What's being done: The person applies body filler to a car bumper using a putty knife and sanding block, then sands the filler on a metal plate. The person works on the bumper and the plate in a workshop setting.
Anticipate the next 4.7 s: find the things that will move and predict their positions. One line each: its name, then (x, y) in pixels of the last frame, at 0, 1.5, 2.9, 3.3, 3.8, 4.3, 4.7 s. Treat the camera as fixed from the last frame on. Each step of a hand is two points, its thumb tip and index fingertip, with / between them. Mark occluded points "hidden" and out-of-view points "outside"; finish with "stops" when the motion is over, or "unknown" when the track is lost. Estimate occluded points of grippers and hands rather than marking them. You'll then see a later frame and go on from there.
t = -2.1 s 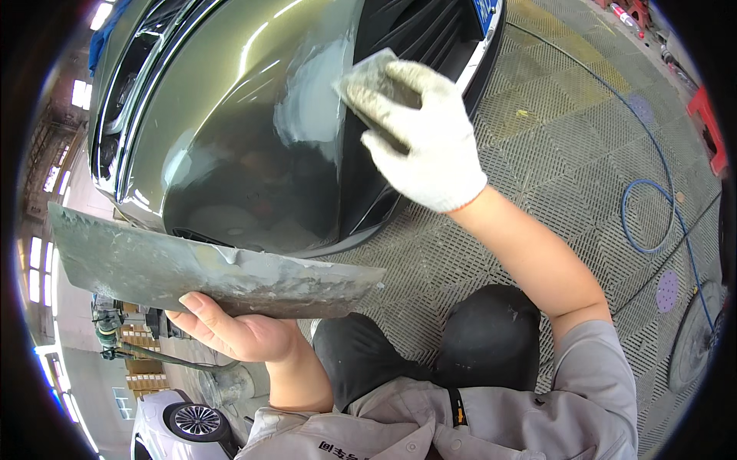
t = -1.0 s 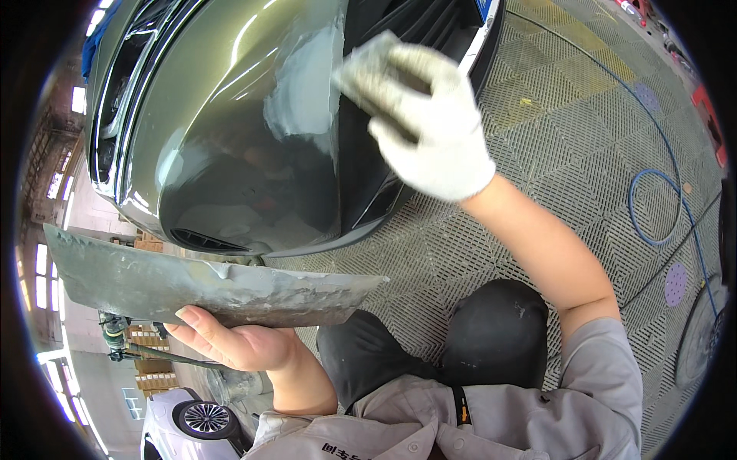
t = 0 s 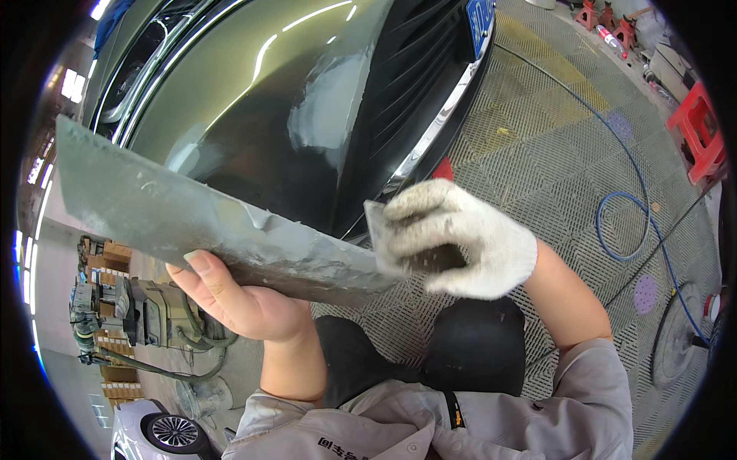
large rectangular metal plate: (213, 230) (209, 265) (198, 273) (198, 273) (198, 274) (224, 245) (212, 264)
small metal putty scraper: (409, 242) (384, 228) (350, 135) (362, 155) (350, 147) (386, 261) (409, 70)
left hand: (188, 259)/(177, 218) (182, 285)/(167, 246) (174, 294)/(160, 264) unknown
right hand: (425, 290)/(392, 246) (407, 259)/(382, 237) (355, 175)/(347, 123) (370, 188)/(356, 140) (353, 186)/(343, 132) (416, 312)/(375, 260) (410, 109)/(414, 63)

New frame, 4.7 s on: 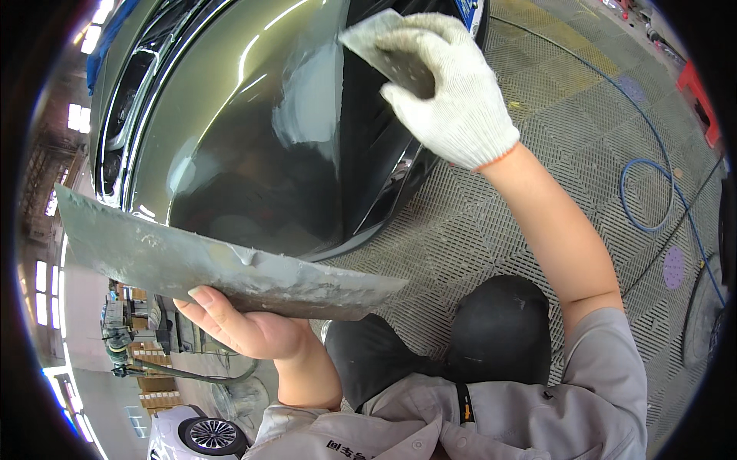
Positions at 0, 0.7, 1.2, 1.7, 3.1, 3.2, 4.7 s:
large rectangular metal plate: (219, 269) (214, 282) (215, 287) (213, 286) (188, 310) (187, 310) (232, 224)
small metal putty scraper: (387, 52) (378, 74) (366, 138) (365, 104) (338, 159) (338, 154) (412, 227)
left hand: (191, 294)/(171, 257) (189, 304)/(172, 273) (190, 307)/(167, 279) (188, 309)/(170, 273) (157, 326)/(129, 297) (158, 327)/(130, 298) (180, 246)/(175, 212)
right hand: (396, 91)/(390, 44) (392, 108)/(387, 71) (376, 167)/(366, 139) (380, 134)/(372, 104) (341, 197)/(350, 156) (341, 194)/(351, 153) (448, 258)/(401, 219)

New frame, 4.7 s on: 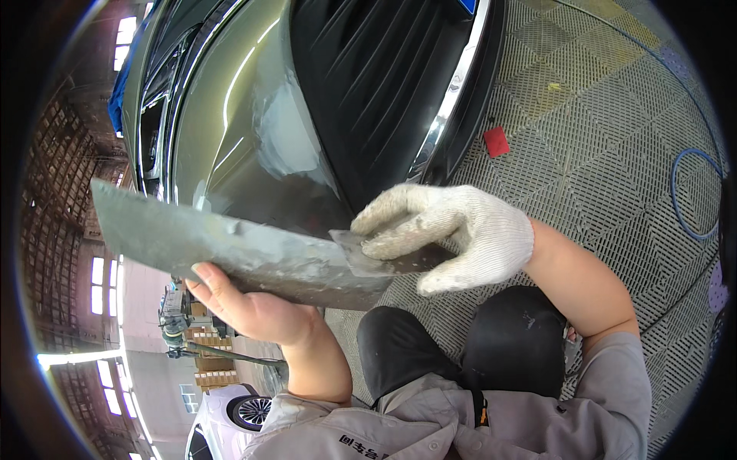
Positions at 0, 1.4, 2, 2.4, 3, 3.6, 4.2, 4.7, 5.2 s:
large rectangular metal plate: (236, 251) (222, 297) (214, 304) (216, 303) (220, 304) (220, 302) (217, 298) (222, 293) (243, 274)
small metal putty scraper: (386, 253) (391, 244) (337, 106) (343, 139) (352, 173) (343, 148) (312, 51) (369, 185) (411, 305)
left hand: (194, 273)/(193, 244) (182, 306)/(173, 276) (174, 320)/(164, 288) (175, 321)/(166, 291) (181, 321)/(170, 297) (181, 318)/(169, 293) (178, 316)/(169, 289) (188, 307)/(180, 277) (220, 290)/(209, 259)
right hand: (428, 283)/(371, 248) (420, 263)/(387, 241) (342, 141)/(330, 95) (356, 168)/(343, 122) (367, 193)/(351, 154) (359, 177)/(345, 134) (341, 84)/(329, 39) (390, 208)/(372, 170) (430, 314)/(403, 297)

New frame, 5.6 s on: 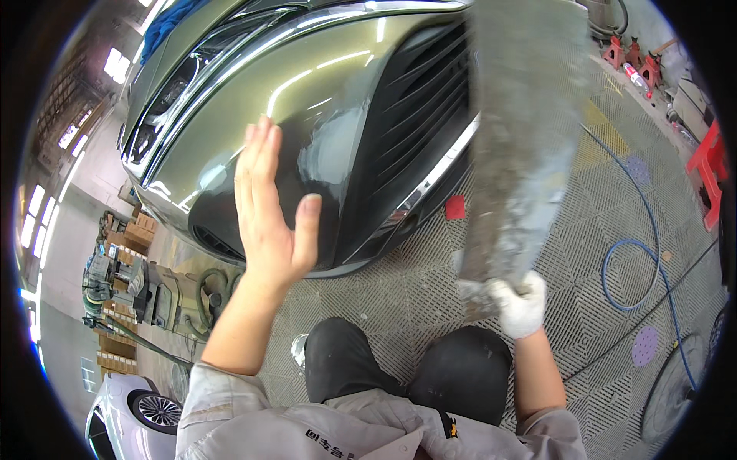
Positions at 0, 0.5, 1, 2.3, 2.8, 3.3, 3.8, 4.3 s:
large rectangular metal plate: (524, 138) (609, 189) (641, 248) outside outside outside outside (346, 432)
small metal putty scraper: (478, 293) (543, 285) (568, 309) outside outside outside outside (304, 453)
left hand: (318, 194)/(276, 134) (337, 321)/(331, 277) (310, 391)/(335, 385) outside/(262, 454) outside outside outside (218, 424)/(224, 412)
right hand: (489, 285)/(484, 279) (562, 271)/(564, 262) (591, 300)/(593, 294) outside outside outside outside (321, 450)/(328, 448)

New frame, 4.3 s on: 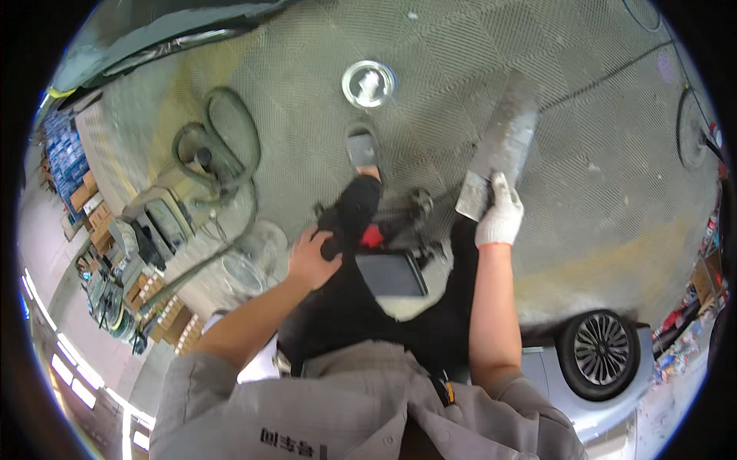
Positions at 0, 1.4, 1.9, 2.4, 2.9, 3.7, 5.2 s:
large rectangular metal plate: (508, 136) (383, 243) (337, 183) (351, 193) (347, 193) (341, 190) (360, 205)
small metal putty scraper: (473, 195) (411, 277) (414, 248) (396, 225) (401, 230) (406, 229) (397, 239)
left hand: (339, 260)/(331, 238) (357, 246)/(378, 226) (318, 185)/(332, 171) (340, 202)/(344, 185) (336, 199)/(345, 183) (333, 194)/(334, 182) (343, 196)/(365, 189)
right hand: (497, 174)/(492, 171) (412, 276)/(415, 261) (421, 253)/(430, 235) (401, 224)/(406, 215) (404, 244)/(415, 211) (408, 236)/(405, 215) (390, 240)/(383, 219)

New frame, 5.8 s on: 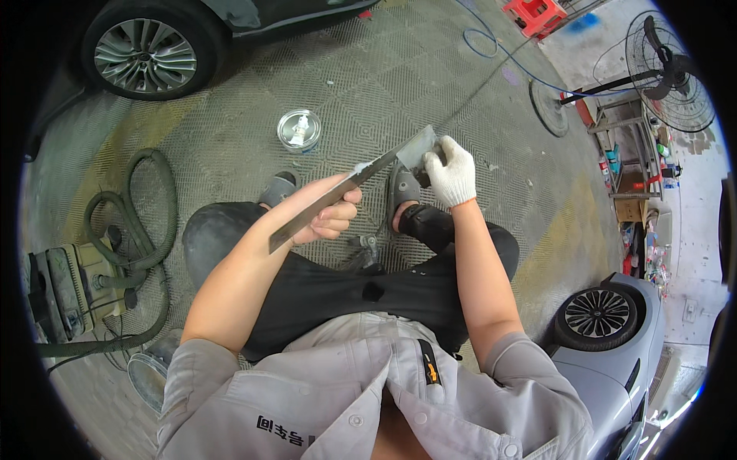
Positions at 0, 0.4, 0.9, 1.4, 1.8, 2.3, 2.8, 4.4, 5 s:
large rectangular metal plate: (336, 195) (338, 191) (307, 114) (368, 145) (335, 133) (302, 125) (309, 128) (308, 132) (318, 133)
small metal putty scraper: (417, 153) (347, 192) (371, 216) (404, 150) (385, 145) (360, 184) (384, 184) (388, 194) (377, 239)
left hand: (350, 172)/(348, 197) (342, 166)/(350, 190) (296, 115)/(295, 126) (355, 168)/(340, 163) (330, 136)/(328, 134) (300, 129)/(301, 127) (303, 123)/(304, 126) (300, 121)/(303, 123) (314, 130)/(314, 131)
right hand: (426, 155)/(432, 155) (368, 192)/(366, 183) (378, 199)/(376, 194) (420, 128)/(411, 129) (382, 154)/(385, 149) (364, 185)/(370, 180) (393, 172)/(389, 164) (384, 187)/(369, 164) (351, 202)/(351, 205)

